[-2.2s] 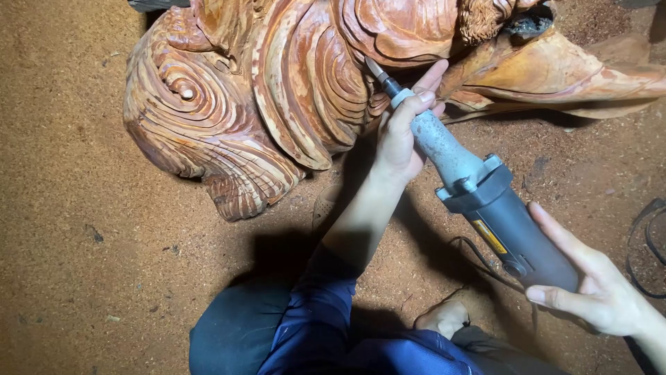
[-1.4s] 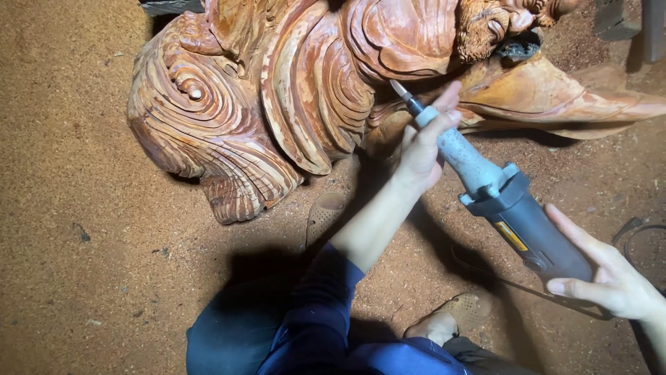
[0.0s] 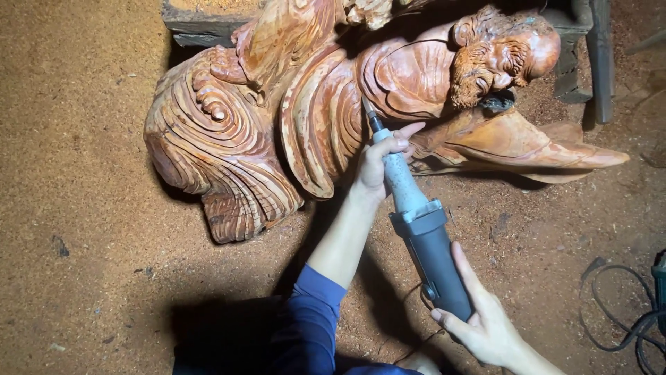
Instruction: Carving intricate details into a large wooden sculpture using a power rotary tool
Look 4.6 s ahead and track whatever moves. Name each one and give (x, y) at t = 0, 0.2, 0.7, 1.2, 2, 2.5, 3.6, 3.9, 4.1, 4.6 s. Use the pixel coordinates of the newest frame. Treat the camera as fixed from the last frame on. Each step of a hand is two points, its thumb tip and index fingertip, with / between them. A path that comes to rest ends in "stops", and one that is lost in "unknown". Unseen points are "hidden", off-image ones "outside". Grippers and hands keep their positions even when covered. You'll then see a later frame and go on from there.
grey and blue corded rotary carving tool: (418, 221) (415, 220) (425, 224) (467, 224) (467, 212) (477, 211) (481, 200) (480, 197) (480, 198) (467, 203)
left hand: (400, 147)/(409, 141) (396, 145)/(402, 142) (403, 148)/(418, 125) (424, 150)/(438, 128) (415, 142)/(436, 127) (422, 146)/(436, 122) (422, 146)/(435, 123) (422, 144)/(434, 122) (422, 144)/(434, 123) (427, 147)/(430, 124)
right hand: (442, 317)/(455, 243) (436, 317)/(450, 242) (452, 322)/(465, 245) (517, 330)/(513, 244) (532, 317)/(518, 227) (558, 312)/(528, 226) (558, 290)/(533, 206) (560, 283)/(530, 204) (556, 280)/(526, 202) (519, 275)/(507, 211)

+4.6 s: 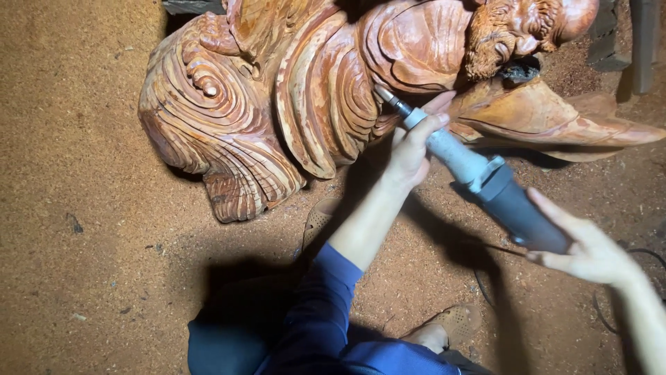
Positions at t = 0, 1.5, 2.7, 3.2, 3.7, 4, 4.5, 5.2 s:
grey and blue corded rotary carving tool: (487, 181) (445, 184) (440, 181) (437, 181) (435, 180) (435, 180) (469, 237) (476, 267)
left hand: (446, 120)/(450, 94) (443, 129)/(436, 125) (444, 132)/(439, 130) (444, 132)/(439, 131) (443, 135)/(438, 132) (442, 133)/(436, 130) (473, 180)/(485, 159) (475, 201)/(480, 193)
right hand: (539, 258)/(531, 190) (450, 239)/(457, 195) (440, 229)/(448, 190) (435, 224)/(444, 185) (430, 221)/(438, 185) (431, 223)/(443, 187) (490, 282)/(499, 244) outside

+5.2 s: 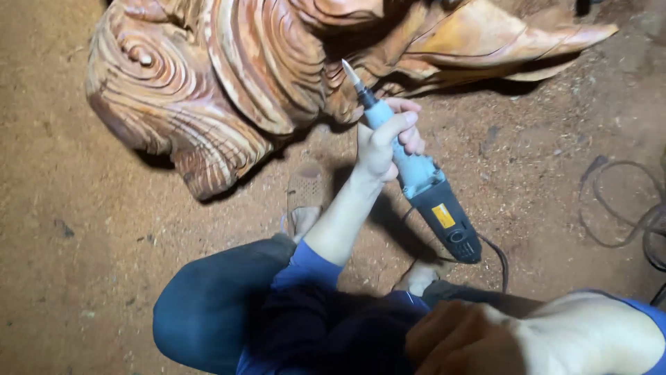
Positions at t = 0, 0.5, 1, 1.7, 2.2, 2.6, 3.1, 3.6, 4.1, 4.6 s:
grey and blue corded rotary carving tool: (424, 185) (416, 153) (384, 115) (390, 112) (395, 116) (399, 118) (411, 118) (432, 120) (446, 117) (449, 114)
left hand: (409, 119)/(412, 109) (373, 66)/(381, 25) (324, 29)/outside (334, 32)/(365, 2) (338, 38)/(364, 2) (344, 42)/(366, 3) (351, 46)/(370, 8) (360, 49)/(386, 19) (370, 57)/(381, 24) (368, 61)/(384, 31)
right hand: outside (479, 254)/(478, 166) (454, 231)/(454, 143) (463, 228)/(461, 137) (470, 228)/(468, 137) (477, 229)/(469, 139) (499, 222)/(487, 132) (532, 214)/(511, 131) (558, 201)/(528, 124) (564, 189)/(530, 116)

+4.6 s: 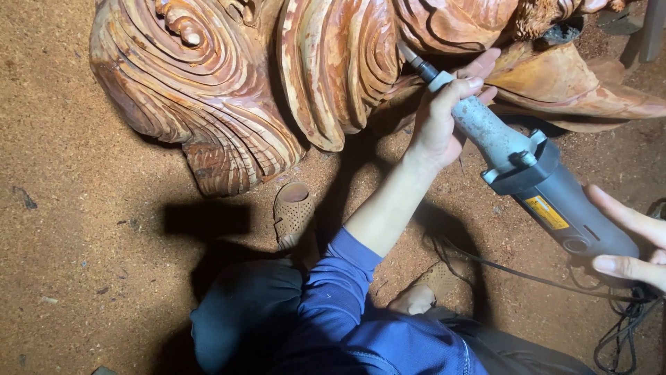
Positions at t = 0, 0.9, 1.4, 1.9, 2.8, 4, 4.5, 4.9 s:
grey and blue corded rotary carving tool: (523, 168) (529, 164) (535, 158) (534, 155) (493, 177) (514, 178) (521, 176) (512, 170)
left hand: (474, 88)/(495, 57) (477, 88)/(494, 55) (483, 85)/(498, 56) (479, 80)/(492, 62) (442, 80)/(463, 56) (450, 94)/(458, 84) (456, 97)/(462, 99) (455, 83)/(470, 53)
right hand: (600, 266)/(588, 187) (607, 257)/(590, 182) (613, 249)/(597, 175) (610, 241)/(597, 168) (554, 299)/(558, 203) unknown

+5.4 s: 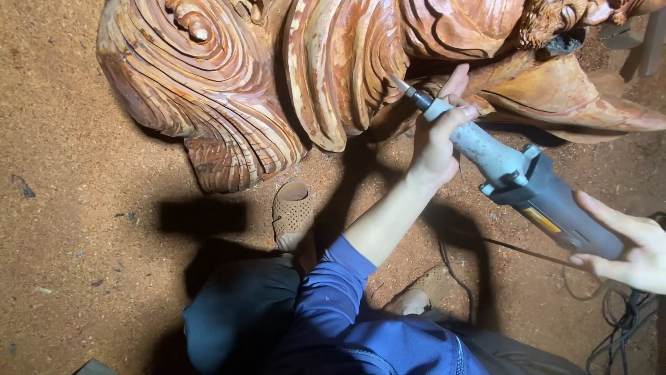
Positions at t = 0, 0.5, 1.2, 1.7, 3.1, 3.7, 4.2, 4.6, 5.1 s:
grey and blue corded rotary carving tool: (518, 180) (504, 169) (500, 171) (501, 193) (487, 215) (492, 258) (447, 223) (442, 218) (440, 219)
left hand: (469, 113)/(472, 75) (463, 101)/(467, 73) (459, 105)/(463, 82) (467, 108)/(469, 72) (471, 99)/(469, 80) (498, 154)/(488, 143) (467, 125)/(456, 126) (463, 120)/(452, 125) (458, 122)/(449, 129)
right hand: (582, 267)/(577, 193) (561, 252)/(555, 184) (556, 250)/(548, 185) (542, 293)/(554, 219) (523, 339)/(541, 251) outside/(489, 310) (472, 349)/(458, 257) (470, 344)/(451, 251) (469, 345)/(446, 250)

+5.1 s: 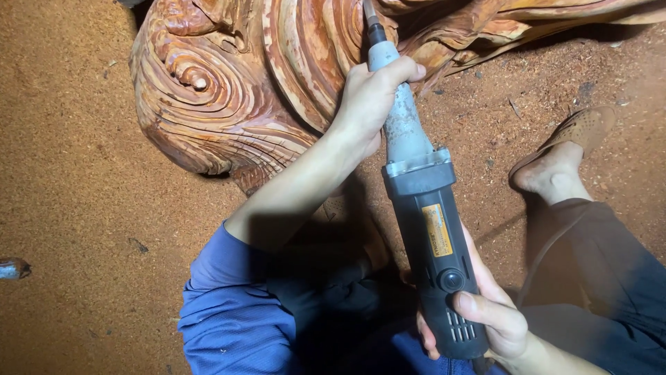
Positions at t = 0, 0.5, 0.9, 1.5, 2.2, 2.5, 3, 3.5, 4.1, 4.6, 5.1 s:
grey and blue corded rotary carving tool: (419, 179) (420, 179) (419, 178) (421, 177) (426, 176) (430, 187) (430, 176) (424, 178) (466, 186) (508, 168) (474, 131)
left hand: (414, 70)/(413, 79) (413, 72)/(411, 81) (416, 72)/(410, 77) (415, 73)/(409, 75) (416, 73)/(404, 74) (417, 82)/(410, 83) (415, 70)/(410, 72) (402, 78)/(402, 81) (435, 91)/(415, 75) (486, 64)/(477, 33) (409, 53)/(413, 21)
right hand: (458, 305)/(442, 208) (456, 303)/(443, 209) (454, 302)/(442, 211) (456, 300)/(441, 217) (465, 296)/(454, 208) (475, 306)/(463, 209) (478, 300)/(465, 204) (481, 297)/(462, 198) (544, 302)/(505, 200) (548, 279)/(558, 186) (551, 249)/(546, 158)

